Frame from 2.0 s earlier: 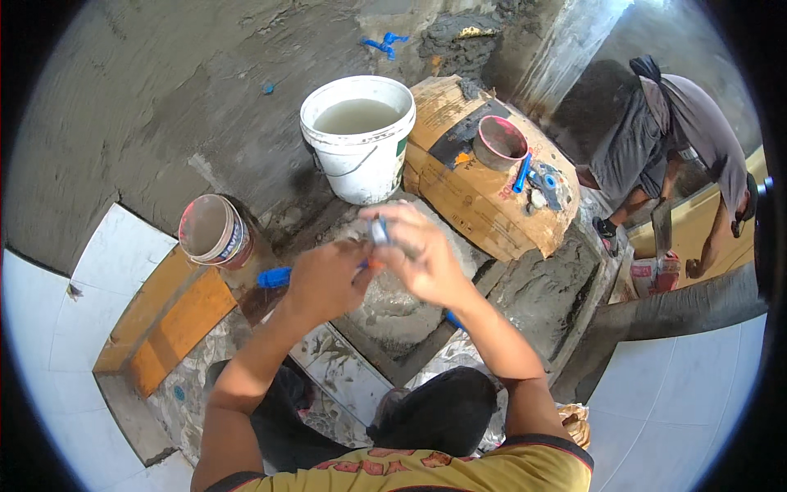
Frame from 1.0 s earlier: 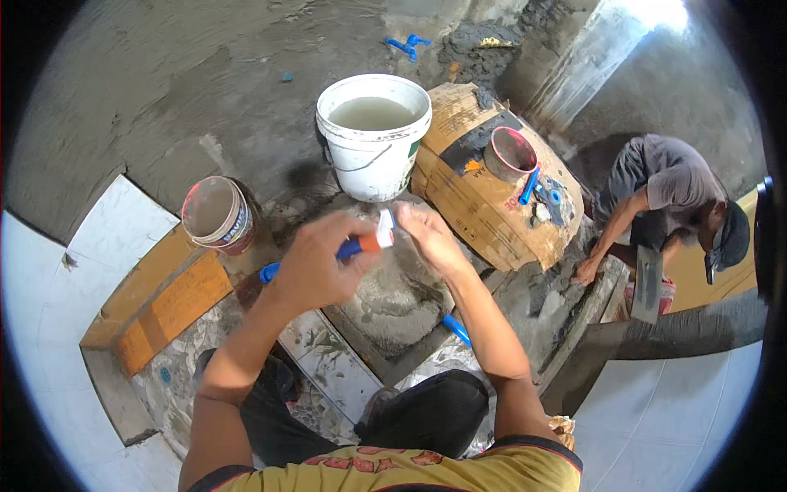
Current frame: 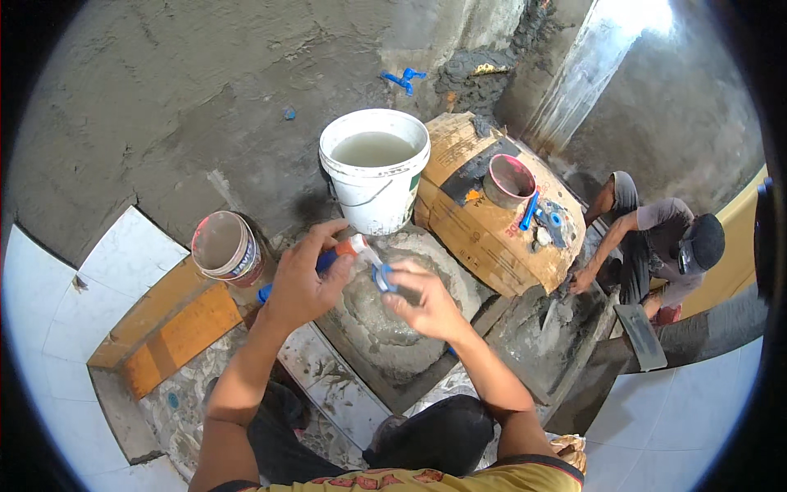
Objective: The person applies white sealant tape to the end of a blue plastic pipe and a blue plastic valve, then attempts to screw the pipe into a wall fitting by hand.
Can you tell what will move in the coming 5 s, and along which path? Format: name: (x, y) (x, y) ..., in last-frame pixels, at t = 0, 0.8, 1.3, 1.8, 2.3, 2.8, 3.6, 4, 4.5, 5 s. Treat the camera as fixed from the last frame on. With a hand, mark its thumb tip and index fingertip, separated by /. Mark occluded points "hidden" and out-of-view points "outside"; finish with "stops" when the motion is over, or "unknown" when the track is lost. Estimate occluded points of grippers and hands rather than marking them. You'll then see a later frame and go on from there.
blue plastic pipe with orange threaded end: (323, 261) (327, 271) (367, 299) (358, 283) (331, 268) (326, 280) (358, 299) (338, 271) (337, 275) (306, 303)
white sealant tape on blue spool: (384, 278) (382, 288) (391, 237) (391, 270) (394, 302) (397, 297) (400, 251) (400, 317) (401, 288) (400, 245)
left hand: (353, 259)/(349, 234) (356, 266)/(357, 242) (385, 302)/(385, 281) (370, 287)/(370, 265) (358, 269)/(354, 238) (343, 247)/(361, 239) (380, 308)/(383, 288) (359, 270)/(354, 252) (368, 280)/(366, 260) (386, 298)/(387, 280)
right hand: (386, 299)/(383, 283) (385, 306)/(383, 291) (390, 259)/(385, 255) (390, 289)/(386, 272) (394, 318)/(390, 304) (397, 313)/(397, 304) (404, 261)/(392, 254) (404, 336)/(399, 321) (402, 287)/(394, 283) (397, 266)/(392, 257)

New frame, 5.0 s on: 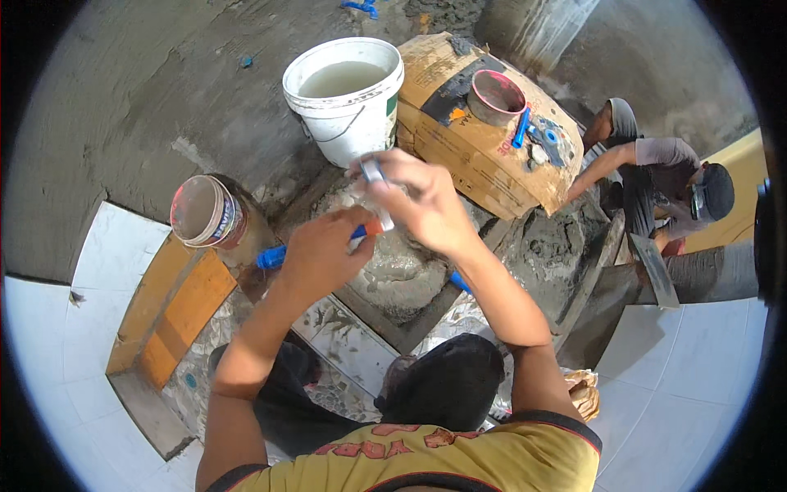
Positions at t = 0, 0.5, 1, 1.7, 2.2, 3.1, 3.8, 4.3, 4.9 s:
blue plastic pipe with orange threaded end: (280, 255) (308, 212) (332, 234) (357, 242) (308, 270) (346, 228) (343, 231) (304, 225) (357, 248)
white sealant tape on blue spool: (373, 173) (395, 256) (387, 199) (398, 178) (387, 186) (393, 238) (379, 244) (391, 249) (376, 180)
left hand: (367, 235)/(366, 215) (337, 207)/(331, 186) (361, 231)/(362, 208) (381, 246)/(386, 221) (387, 259)/(392, 234) (361, 227)/(357, 205) (360, 233)/(360, 211) (338, 214)/(340, 192) (375, 252)/(370, 228)
right hand: (372, 198)/(365, 187) (400, 276)/(397, 265) (391, 214)/(380, 204) (402, 193)/(392, 194) (388, 202)/(383, 207) (387, 259)/(389, 242) (390, 260)/(384, 243) (397, 269)/(393, 258) (375, 217)/(372, 200)

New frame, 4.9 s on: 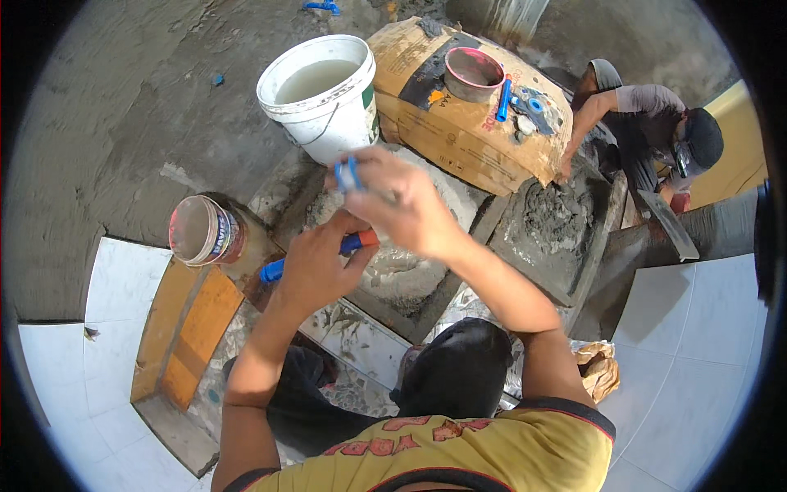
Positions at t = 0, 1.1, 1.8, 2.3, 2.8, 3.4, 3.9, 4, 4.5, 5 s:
blue plastic pipe with orange threaded end: (344, 246) (292, 221) (288, 227) (332, 236) (280, 262) (317, 224) (295, 219) (311, 226) (281, 256) (301, 227)
white sealant tape on blue spool: (348, 176) (368, 250) (369, 234) (362, 169) (361, 187) (370, 249) (382, 260) (379, 261) (361, 174) (362, 177)
left hand: (363, 247)/(355, 225) (321, 211)/(316, 185) (320, 215)/(315, 180) (359, 236)/(358, 217) (361, 236)/(362, 218) (338, 220)/(332, 198) (321, 209)/(317, 192) (327, 220)/(326, 203) (362, 240)/(374, 221) (328, 214)/(334, 191)
right hand: (352, 214)/(348, 197) (379, 274)/(370, 256) (373, 246)/(369, 232) (365, 176)/(360, 179) (362, 214)/(357, 195) (378, 262)/(376, 241) (387, 275)/(385, 262) (381, 280)/(378, 257) (364, 162)/(355, 184) (371, 183)/(362, 178)

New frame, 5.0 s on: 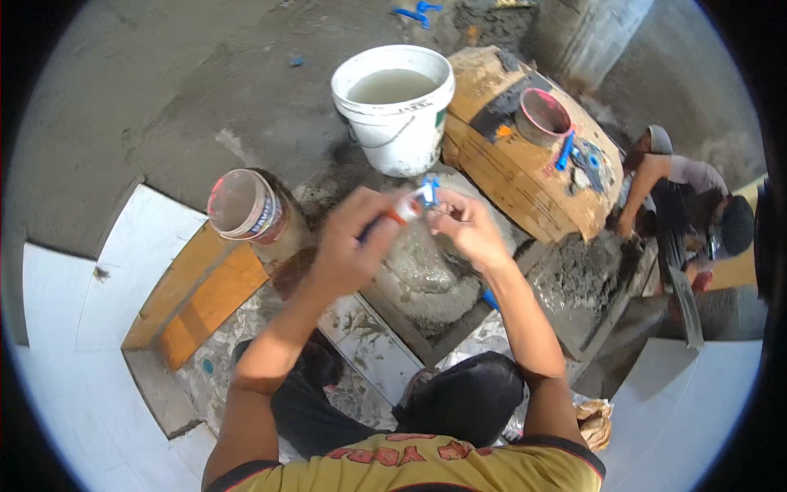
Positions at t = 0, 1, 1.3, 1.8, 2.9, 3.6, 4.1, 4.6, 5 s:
blue plastic pipe with orange threaded end: (366, 230) (375, 272) (375, 280) (343, 258) (309, 351) (77, 434) hidden hidden hidden
white sealant tape on blue spool: (429, 193) (432, 238) (440, 231) (561, 193) hidden hidden hidden hidden hidden
left hand: (397, 224)/(407, 203) (402, 215)/(409, 208) (415, 218)/(422, 215) (357, 207)/(352, 201) (245, 322)/(259, 325) unknown
right hand: (437, 201)/(428, 195) (431, 251)/(437, 248) (430, 247)/(439, 239) (547, 189)/(553, 190) (559, 125)/(560, 123) (99, 449)/(110, 440) unknown

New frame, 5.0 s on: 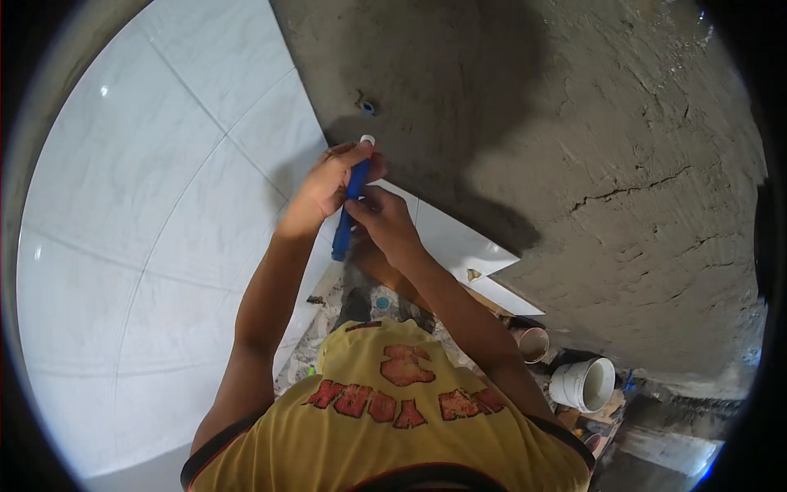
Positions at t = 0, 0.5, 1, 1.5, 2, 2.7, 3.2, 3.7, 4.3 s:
blue plastic pipe with orange threaded end: (352, 199) (349, 157) (347, 153) (345, 153) (346, 155) (337, 141) (343, 135) stops
left hand: (367, 137)/(378, 146) (366, 110)/(384, 122) (364, 110)/(381, 124) (364, 114)/(383, 126) (361, 118)/(381, 132) (349, 108)/(365, 112) (364, 107)/(377, 110) (355, 113)/(374, 109) (350, 113)/(379, 115)
right hand: (350, 198)/(348, 193) (344, 150)/(346, 149) (326, 158)/(336, 158) (330, 157)/(328, 160) (335, 161)/(332, 161) (324, 144)/(317, 146) (335, 147)/(327, 148) (379, 225)/(379, 229) (428, 343)/(422, 346)

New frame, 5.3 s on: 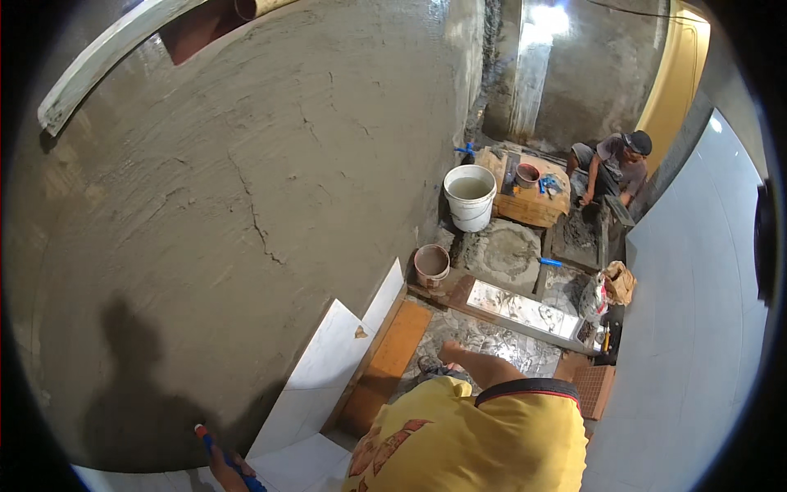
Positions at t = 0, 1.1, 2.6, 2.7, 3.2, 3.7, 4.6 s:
left hand: (213, 446)/(209, 433) (210, 463)/(216, 442) (226, 456)/(234, 437) (226, 451)/(234, 437) (228, 445)/(244, 439) (221, 451)/(234, 439) (226, 476)/(234, 455)
right hand: (442, 353)/(444, 359) (433, 367)/(437, 368) (423, 357)/(424, 359) (429, 356)/(430, 358) (421, 351)/(424, 353) (414, 353)/(416, 355) (306, 407)/(301, 405)

